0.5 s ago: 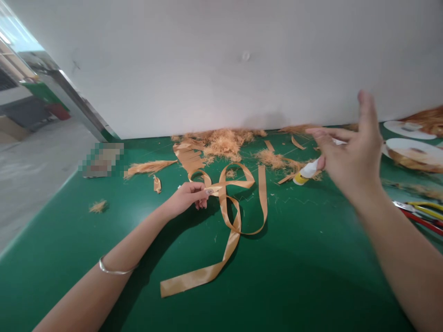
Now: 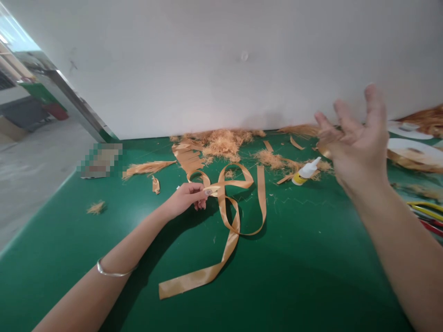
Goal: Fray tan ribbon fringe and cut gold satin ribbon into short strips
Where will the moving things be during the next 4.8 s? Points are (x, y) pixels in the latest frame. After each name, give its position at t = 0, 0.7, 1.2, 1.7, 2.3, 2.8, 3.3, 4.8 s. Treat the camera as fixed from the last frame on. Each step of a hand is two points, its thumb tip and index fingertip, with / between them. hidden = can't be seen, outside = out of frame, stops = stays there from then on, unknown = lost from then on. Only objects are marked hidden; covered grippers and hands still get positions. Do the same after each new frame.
long gold satin ribbon: (227, 215) (227, 215) (225, 214) (225, 215) (225, 214) (224, 215) (224, 215) (231, 228)
left hand: (212, 191)/(204, 202) (213, 192)/(204, 202) (212, 189)/(204, 200) (207, 190)/(201, 195) (205, 186)/(202, 191) (208, 190)/(203, 194) (211, 192)/(204, 198) (205, 222)/(205, 221)

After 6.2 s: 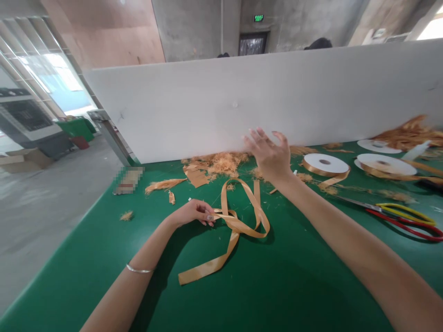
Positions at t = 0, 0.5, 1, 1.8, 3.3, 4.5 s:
long gold satin ribbon: (233, 223) (232, 223) (232, 224) (228, 224) (227, 223) (225, 217)
left hand: (213, 219)/(214, 217) (214, 219)/(214, 217) (211, 217)/(212, 215) (208, 211)/(211, 210) (208, 211)/(208, 205) (193, 202)/(196, 192)
right hand: (251, 148)/(242, 138) (262, 140)/(253, 138) (254, 169)/(253, 155) (259, 145)/(262, 131) (261, 150)/(260, 130) (268, 141)/(272, 131)

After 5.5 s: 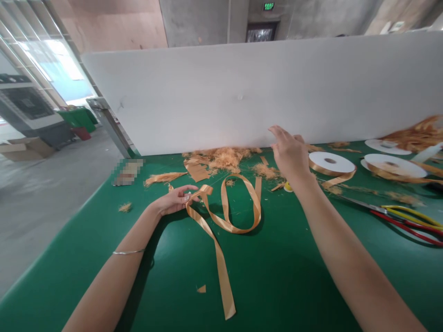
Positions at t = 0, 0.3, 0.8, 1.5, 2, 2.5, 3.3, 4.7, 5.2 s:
left hand: (188, 200)/(197, 189) (188, 201)/(195, 191) (189, 201)/(194, 191) (188, 203)/(194, 193) (189, 199)/(194, 192) (189, 202)/(194, 193) (185, 190)/(184, 185) (189, 194)/(187, 188) (188, 195)/(190, 186)
right hand: (275, 143)/(266, 128) (267, 143)/(271, 131) (270, 142)/(266, 129) (283, 132)/(272, 133) (277, 143)/(274, 123) (308, 121)/(297, 116) (286, 143)/(275, 127) (290, 136)/(306, 110) (295, 132)/(294, 125)

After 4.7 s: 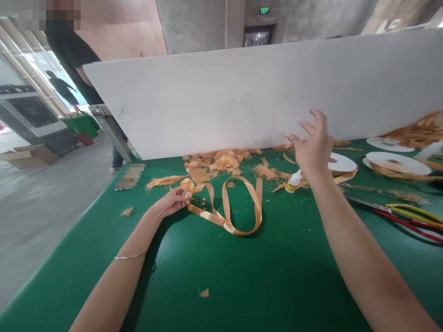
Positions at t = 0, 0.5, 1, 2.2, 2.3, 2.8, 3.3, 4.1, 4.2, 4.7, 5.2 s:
left hand: (190, 197)/(188, 192) (190, 198)/(191, 189) (191, 199)/(191, 193) (183, 192)/(182, 185) (182, 191)/(180, 185) (181, 192)/(180, 186) (182, 193)/(181, 187) (182, 193)/(180, 188) (183, 194)/(181, 188) (189, 201)/(191, 194) (188, 200)/(190, 193)
right hand: (290, 137)/(304, 111) (294, 133)/(293, 126) (311, 122)/(312, 109) (284, 149)/(280, 130) (285, 147)/(281, 127) (295, 141)/(298, 111) (294, 137)/(299, 113) (306, 125)/(332, 101) (305, 126)/(342, 98) (310, 127)/(339, 105) (316, 123)/(311, 104)

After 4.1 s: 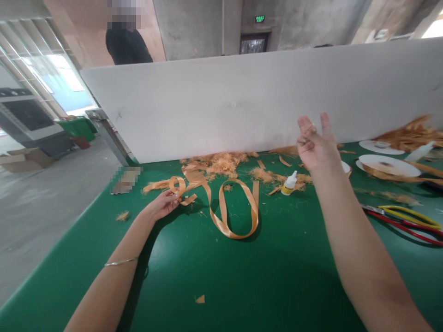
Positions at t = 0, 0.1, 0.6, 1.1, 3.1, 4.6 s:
left hand: (179, 197)/(177, 192) (180, 197)/(178, 192) (186, 205)/(188, 198) (185, 204)/(187, 197) (175, 196)/(177, 188) (175, 185)/(181, 192)
right hand: (300, 130)/(324, 107) (299, 131)/(333, 104) (304, 132)/(330, 110) (309, 128)/(304, 110) (255, 152)/(257, 123) (266, 151)/(275, 126)

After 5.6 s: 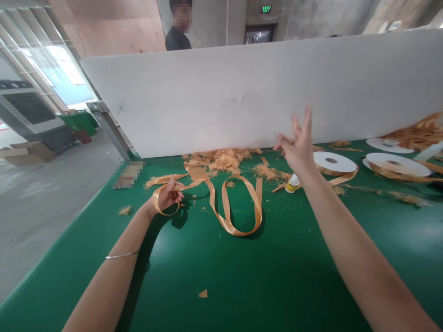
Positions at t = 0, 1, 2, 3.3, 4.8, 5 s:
left hand: (176, 179)/(182, 186) (190, 207)/(201, 192) (238, 175)/(232, 179) unknown
right hand: (279, 135)/(304, 106) (250, 162)/(256, 129) (231, 179)/(224, 145) (226, 179)/(216, 156) (235, 172)/(231, 143) (236, 171)/(236, 141)

